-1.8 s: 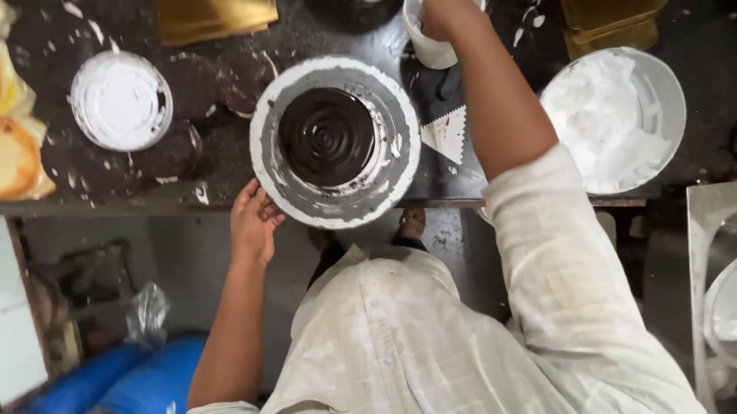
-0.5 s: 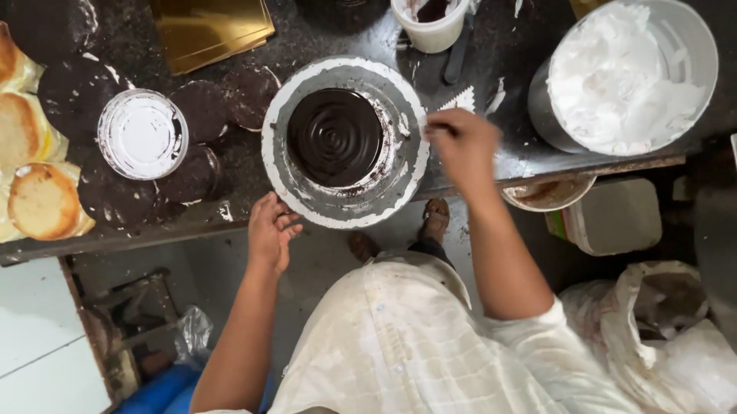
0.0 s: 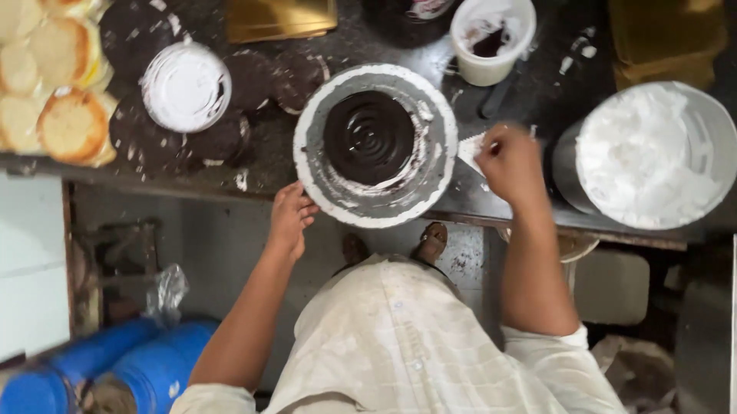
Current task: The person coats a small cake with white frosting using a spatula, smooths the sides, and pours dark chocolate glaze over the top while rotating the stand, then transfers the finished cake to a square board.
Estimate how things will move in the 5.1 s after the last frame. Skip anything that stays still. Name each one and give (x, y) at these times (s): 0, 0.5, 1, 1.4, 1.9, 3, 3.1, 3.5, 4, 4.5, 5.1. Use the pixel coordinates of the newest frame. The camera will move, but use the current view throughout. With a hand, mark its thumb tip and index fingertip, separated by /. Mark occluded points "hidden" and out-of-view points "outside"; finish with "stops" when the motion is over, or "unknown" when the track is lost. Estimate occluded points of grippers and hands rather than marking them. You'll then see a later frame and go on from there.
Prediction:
small chocolate-glazed cake with spiral top: (370, 137) (370, 137) (370, 137) (370, 137) (370, 137) (370, 137) (370, 137) (370, 137) (370, 137) (320, 247) (271, 397)
long metal spatula with black handle: (500, 92) (500, 92) (524, 113) (579, 131) (732, 195) outside outside (486, 188) (428, 206) (403, 239) (340, 329)
square gold cake board: (666, 29) (666, 29) (666, 29) (666, 29) (666, 29) outside outside (163, 313) (321, 243) (333, 254) (284, 398)
left hand: (297, 185)/(302, 184) (262, 175)/(258, 168) outside outside (643, 36)/outside outside (576, 34)/(562, 19) (192, 353)/(170, 330) (320, 269)/(309, 245) (298, 274)/(310, 251) outside/(271, 396)
right hand: (491, 150)/(499, 144) (505, 160)/(522, 134) (498, 112)/(540, 93) (514, 198)/(538, 184) (662, 267)/(660, 247) (728, 265)/outside (701, 254)/outside (497, 250)/(507, 215) (438, 237)/(432, 206) (431, 266)/(409, 241) (369, 346)/(340, 339)

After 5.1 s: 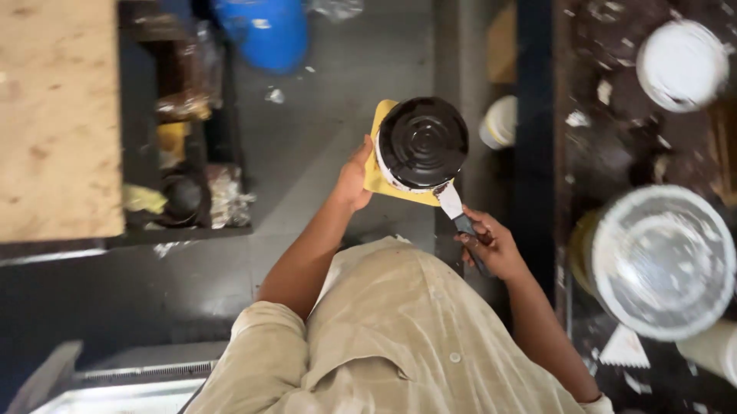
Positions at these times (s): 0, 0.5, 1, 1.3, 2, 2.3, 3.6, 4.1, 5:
small chocolate-glazed cake with spiral top: (421, 144) (241, 126) (117, 88) (76, 60) outside outside (89, 204) (86, 207) hidden
long metal spatula with black handle: (450, 202) (320, 153) outside outside outside outside (87, 115) (65, 88) (458, 293)
square gold cake board: (409, 155) (266, 138) (131, 99) (86, 71) outside outside (108, 210) (104, 210) hidden
left hand: (366, 139)/(388, 137) (217, 152)/(239, 134) (137, 152)/(108, 144) (87, 125)/(78, 109) outside outside (119, 272)/(136, 238) (149, 250)/(136, 252) (546, 228)/(539, 234)
right hand: (463, 239)/(464, 208) (358, 172)/(338, 148) (313, 26)/(306, 9) (173, 40)/(157, 21) (76, 15)/outside outside (149, 160)/(129, 145) (140, 142)/(123, 127) (422, 269)/(446, 302)

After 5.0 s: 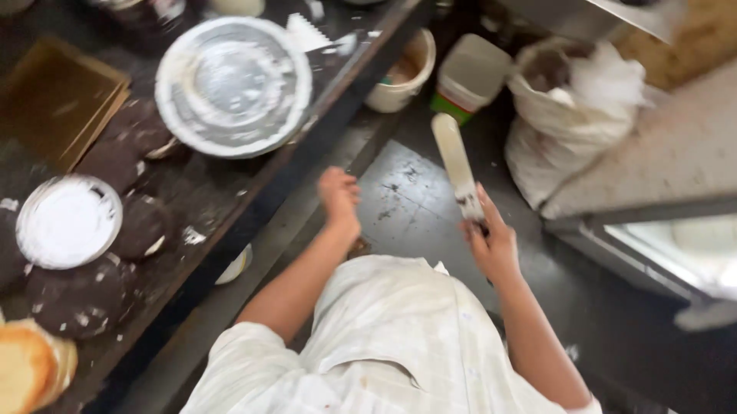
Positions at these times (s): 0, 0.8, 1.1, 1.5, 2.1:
long metal spatula with black handle: (463, 190) (277, 52) (275, 65) (297, 79) outside
round metal cake turntable: (234, 86) (236, 87) (238, 83) (234, 82) (289, 25)
left hand: (337, 175)/(341, 173) (335, 139)/(339, 140) (238, 175)/(253, 171) (339, 147)/(334, 141) (516, 112)/(514, 98)
right hand: (475, 224)/(479, 191) (315, 45)/(281, 36) (314, 51)/(278, 47) (330, 72)/(300, 65) (556, 27)/(522, 24)

